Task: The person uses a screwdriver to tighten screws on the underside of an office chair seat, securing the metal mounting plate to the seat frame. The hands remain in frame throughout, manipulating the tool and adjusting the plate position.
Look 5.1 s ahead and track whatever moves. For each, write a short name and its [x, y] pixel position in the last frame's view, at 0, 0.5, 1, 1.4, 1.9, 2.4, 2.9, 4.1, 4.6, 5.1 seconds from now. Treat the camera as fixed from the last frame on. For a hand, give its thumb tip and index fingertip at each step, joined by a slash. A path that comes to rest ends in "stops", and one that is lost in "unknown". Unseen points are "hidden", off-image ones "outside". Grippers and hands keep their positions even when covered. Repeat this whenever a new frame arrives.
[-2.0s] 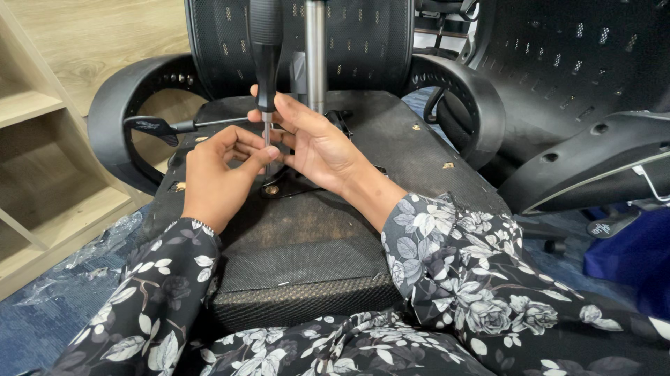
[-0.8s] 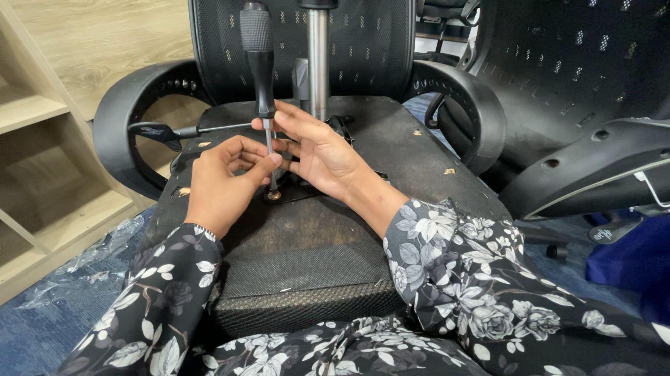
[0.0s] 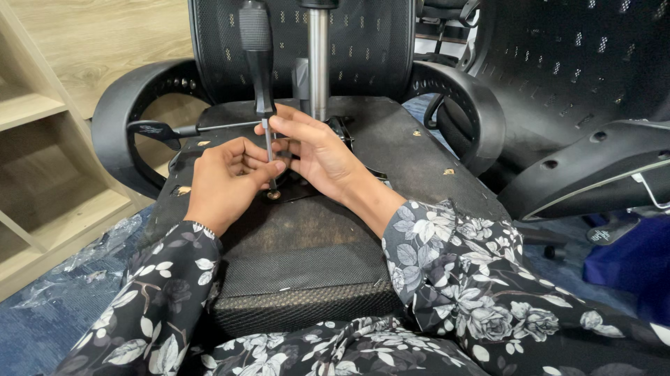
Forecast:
black-handled screwdriver: [264, 94] [269, 93] [288, 93] [386, 96] [385, 125] [365, 136] [361, 145] [365, 155] [368, 151] [414, 109]
left hand: [279, 165]/[270, 164] [280, 164]/[274, 162] [291, 171]/[275, 156] [293, 182]/[275, 153] [285, 177]/[288, 165] [280, 178]/[283, 165] [275, 180]/[277, 169] [286, 158]/[278, 159] [292, 146]/[275, 139] [336, 146]/[342, 115]
right hand: [279, 120]/[261, 113] [283, 106]/[261, 107] [293, 100]/[275, 106] [393, 78]/[378, 95] [385, 107]/[373, 124] [360, 117]/[355, 138] [350, 126]/[355, 149] [352, 137]/[353, 162] [361, 128]/[353, 157] [421, 90]/[400, 113]

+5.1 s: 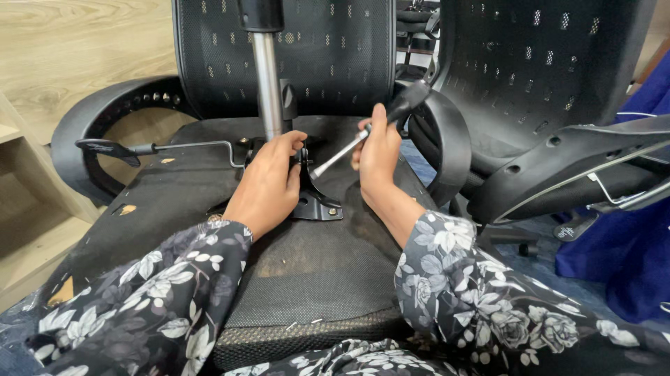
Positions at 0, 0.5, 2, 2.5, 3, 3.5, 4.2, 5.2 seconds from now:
black-handled screwdriver: [377, 125] [370, 124] [360, 118] [356, 111] [356, 115] [358, 114] [348, 104] [355, 109]
left hand: [298, 168]/[302, 135] [310, 180]/[313, 156] [317, 169]/[322, 160] [320, 170]/[325, 155] [321, 170]/[322, 151] [322, 169]/[322, 146] [322, 167]/[315, 161] [316, 163]/[317, 158]
right hand: [382, 107]/[364, 130] [363, 110]/[356, 126] [361, 113]/[349, 104] [342, 119]/[346, 118] [351, 124]/[337, 108] [335, 120]/[351, 124] [339, 118]/[335, 114] [328, 122]/[346, 128]

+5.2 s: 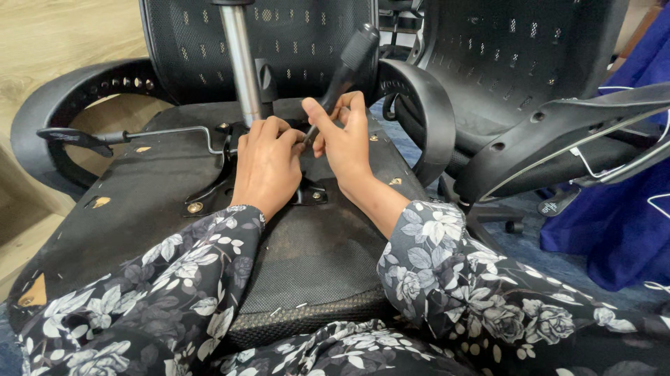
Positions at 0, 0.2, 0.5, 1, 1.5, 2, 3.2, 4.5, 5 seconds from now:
left hand: [300, 146]/[301, 141] [305, 154]/[299, 144] [299, 150]/[296, 142] [299, 150]/[298, 143] [308, 155]/[299, 139] [303, 149]/[300, 145] [303, 150]/[301, 147] [305, 157]/[301, 153] [307, 156]/[305, 154]
right hand: [311, 102]/[331, 107] [333, 94]/[330, 103] [333, 100]/[320, 89] [309, 102]/[322, 100] [331, 101]/[322, 91] [322, 98]/[333, 98] [329, 102]/[327, 89] [341, 98]/[330, 97] [325, 99]/[333, 104]

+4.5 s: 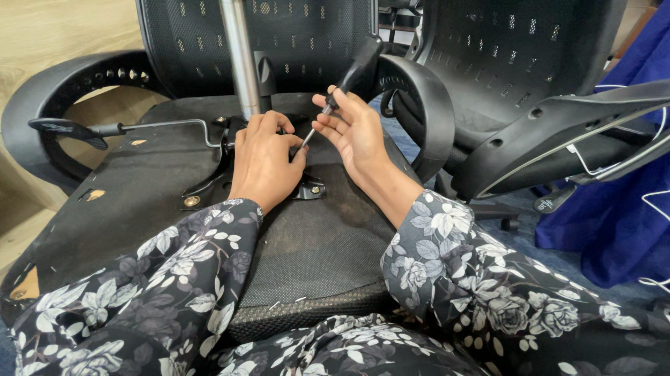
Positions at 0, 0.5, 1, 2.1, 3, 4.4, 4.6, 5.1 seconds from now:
black-handled screwdriver: [341, 91] [345, 92] [342, 85] [343, 82] [339, 81] [355, 100] stops
right hand: [340, 93]/[329, 92] [325, 93]/[332, 99] [343, 89]/[332, 74] [331, 85]/[338, 85] [342, 93]/[334, 71] [343, 89]/[346, 106] [356, 97]/[344, 92] [358, 98]/[352, 91]

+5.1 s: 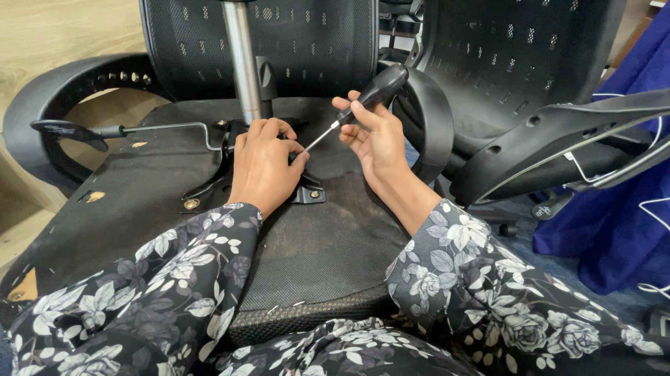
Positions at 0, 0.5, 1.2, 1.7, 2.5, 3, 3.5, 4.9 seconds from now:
right hand: [358, 104]/[352, 97] [358, 101]/[356, 97] [354, 99]/[351, 103] [352, 96]/[362, 108] [353, 96]/[350, 99] [348, 101]/[362, 110] [355, 101]/[353, 98] [349, 101]/[359, 105]

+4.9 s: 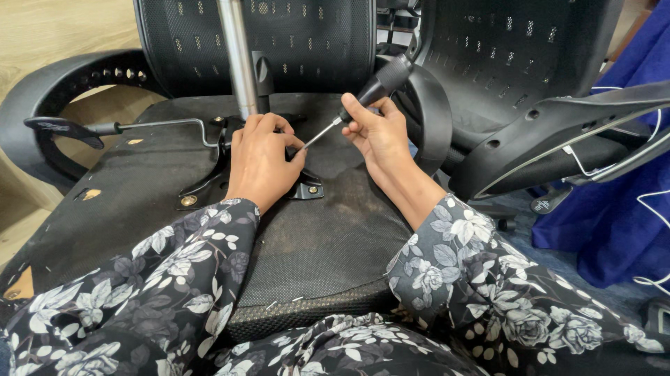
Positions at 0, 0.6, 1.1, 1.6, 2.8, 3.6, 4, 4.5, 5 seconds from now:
right hand: [347, 96]/[357, 101] [352, 102]/[350, 88] [352, 105]/[349, 87] [355, 103]/[352, 93] [350, 100]/[366, 114] [342, 101]/[355, 110] [353, 102]/[349, 90] [356, 90]/[357, 105] [348, 98]/[360, 103]

